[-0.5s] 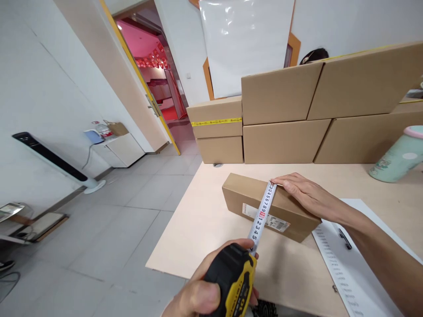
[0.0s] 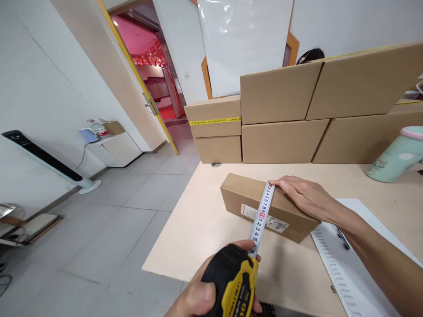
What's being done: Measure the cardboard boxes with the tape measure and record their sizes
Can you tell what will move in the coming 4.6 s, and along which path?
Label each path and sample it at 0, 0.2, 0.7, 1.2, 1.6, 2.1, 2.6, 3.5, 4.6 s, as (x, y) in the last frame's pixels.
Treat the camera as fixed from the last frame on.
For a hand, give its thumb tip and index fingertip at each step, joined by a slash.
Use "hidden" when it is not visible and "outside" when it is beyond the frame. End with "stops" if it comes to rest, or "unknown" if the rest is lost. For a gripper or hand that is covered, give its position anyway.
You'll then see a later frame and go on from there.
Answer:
small flat cardboard box: (270, 208) (270, 208) (270, 208) (270, 208) (270, 207) (269, 208) (270, 208) (269, 208) (252, 215)
yellow and black tape measure: (231, 282) (232, 282) (231, 283) (231, 283) (232, 283) (232, 284) (232, 285) (231, 286) (177, 289)
left hand: (212, 291)/(247, 243) (212, 294)/(247, 244) (210, 295)/(246, 245) (209, 294)/(246, 244) (209, 294)/(245, 245) (211, 296)/(246, 245) (212, 295)/(247, 245) (211, 296)/(246, 246) (189, 262)/(208, 218)
right hand: (281, 182)/(268, 187) (281, 182)/(268, 187) (282, 182)/(268, 186) (281, 182)/(268, 186) (281, 182)/(267, 186) (281, 182)/(267, 186) (280, 182)/(267, 185) (280, 183)/(268, 187) (275, 226)/(254, 198)

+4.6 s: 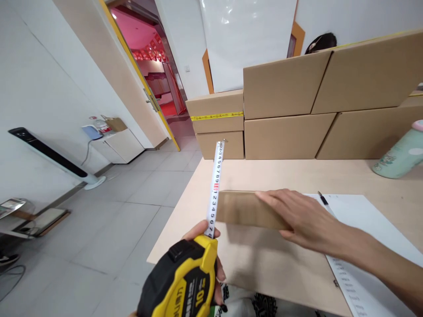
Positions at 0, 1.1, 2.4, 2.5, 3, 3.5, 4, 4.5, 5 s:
small flat cardboard box: (254, 210) (251, 202) stops
yellow and black tape measure: (181, 280) (259, 298) (258, 248) (256, 239) stops
black and clear pen: (329, 208) (329, 208) (372, 201) (372, 211) (360, 203) (367, 196) (362, 196) stops
left hand: (192, 255)/(211, 212) outside/(282, 270) (247, 265)/(276, 242) (248, 262)/(277, 238) (356, 257)/(338, 221) (360, 257)/(331, 221) stops
right hand: (278, 221)/(257, 192) (343, 255)/(324, 238) (349, 201)/(337, 193) (339, 203)/(340, 202) (320, 192)/(318, 197) (321, 195)/(334, 207) (321, 198)/(334, 208) stops

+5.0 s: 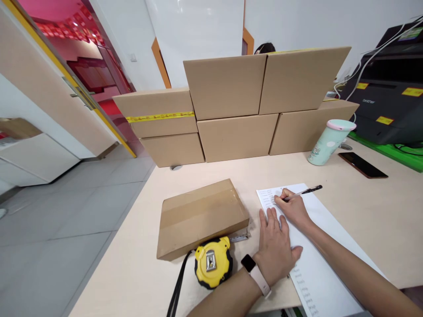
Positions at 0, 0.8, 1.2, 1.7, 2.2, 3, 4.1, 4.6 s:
yellow and black tape measure: (213, 262) (213, 262) (213, 262) (213, 262) (213, 262) (213, 262) (191, 300) (135, 232)
black and clear pen: (301, 193) (300, 192) (301, 192) (302, 193) (301, 192) (287, 211) (271, 219) (271, 219)
left hand: (305, 247)/(282, 217) (304, 246)/(283, 216) (303, 246)/(282, 216) (303, 246)/(282, 216) (304, 246)/(282, 217) (315, 269)/(294, 230) outside/(180, 281) (133, 229)/(137, 220)
right hand: (275, 196)/(285, 203) (278, 197)/(286, 203) (278, 196)/(286, 202) (279, 196)/(287, 202) (280, 197)/(287, 202) (291, 194)/(280, 190) (234, 276)/(229, 259) (240, 197)/(236, 192)

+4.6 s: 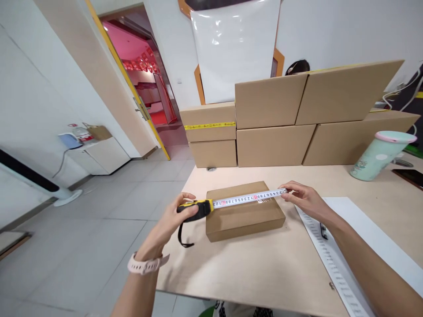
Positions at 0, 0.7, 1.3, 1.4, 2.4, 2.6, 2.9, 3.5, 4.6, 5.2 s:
yellow and black tape measure: (195, 210) (190, 207) (188, 210) (188, 211) (188, 209) (188, 209) (188, 209) (188, 209) (268, 284) (269, 280)
left hand: (198, 205)/(195, 201) (186, 197)/(188, 201) (182, 199)/(186, 204) (181, 199)/(186, 205) (179, 195)/(186, 206) (180, 195)/(187, 206) (180, 195)/(187, 206) (179, 197)/(186, 205) outside/(270, 258) (278, 302)/(269, 251)
right hand: (280, 194)/(275, 191) (274, 196)/(267, 194) (273, 198)/(269, 196) (273, 198)/(269, 196) (273, 198)/(269, 196) (273, 198)/(269, 195) (273, 198)/(269, 195) (273, 198)/(269, 195) (245, 181)/(242, 183) (241, 187)/(239, 189)

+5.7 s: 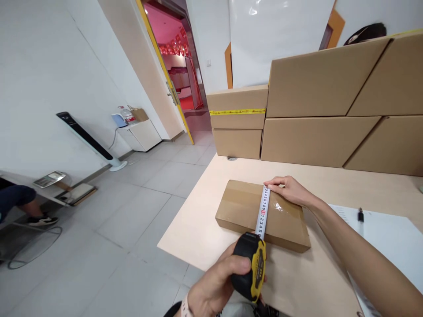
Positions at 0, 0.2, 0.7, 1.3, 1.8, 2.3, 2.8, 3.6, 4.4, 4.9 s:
small flat cardboard box: (262, 214) (262, 214) (262, 214) (262, 214) (262, 214) (262, 214) (262, 214) (269, 217) (268, 187) (270, 187)
yellow and black tape measure: (250, 266) (252, 270) (255, 272) (255, 273) (255, 273) (256, 273) (231, 269) (188, 218) (243, 236) (256, 244)
left hand: (250, 266)/(261, 248) (252, 271)/(262, 241) (259, 279)/(262, 234) (259, 280)/(261, 234) (259, 279)/(261, 235) (259, 279)/(262, 236) (222, 283)/(236, 231) (177, 224)/(189, 195) (239, 232)/(254, 211) (253, 231)/(268, 222)
right hand: (266, 186)/(262, 187) (266, 186)/(261, 187) (266, 186)/(260, 186) (265, 186)/(260, 186) (265, 186)/(260, 187) (265, 185)/(260, 187) (282, 180)/(275, 172) (314, 261)/(307, 233) (306, 191)/(310, 167) (289, 160)/(273, 162)

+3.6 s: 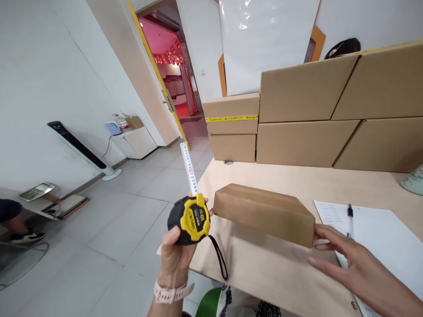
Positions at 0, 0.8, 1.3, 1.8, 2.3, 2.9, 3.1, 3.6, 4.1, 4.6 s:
small flat cardboard box: (264, 214) (264, 188) stops
yellow and black tape measure: (190, 219) (242, 231) (254, 239) (257, 241) (257, 242) (257, 219) (261, 225) (263, 231) stops
left hand: (180, 225)/(189, 198) (238, 228)/(251, 208) (250, 226)/(264, 219) (253, 228)/(272, 226) (254, 228)/(271, 224) (252, 208)/(270, 205) (265, 222)/(271, 206) (269, 232)/(273, 203) stops
right hand: (309, 255)/(301, 230) (299, 190)/(301, 167) (281, 162)/(267, 164) (271, 160)/(264, 171) (273, 158)/(265, 171) (273, 157)/(263, 168) (274, 158)/(264, 170) stops

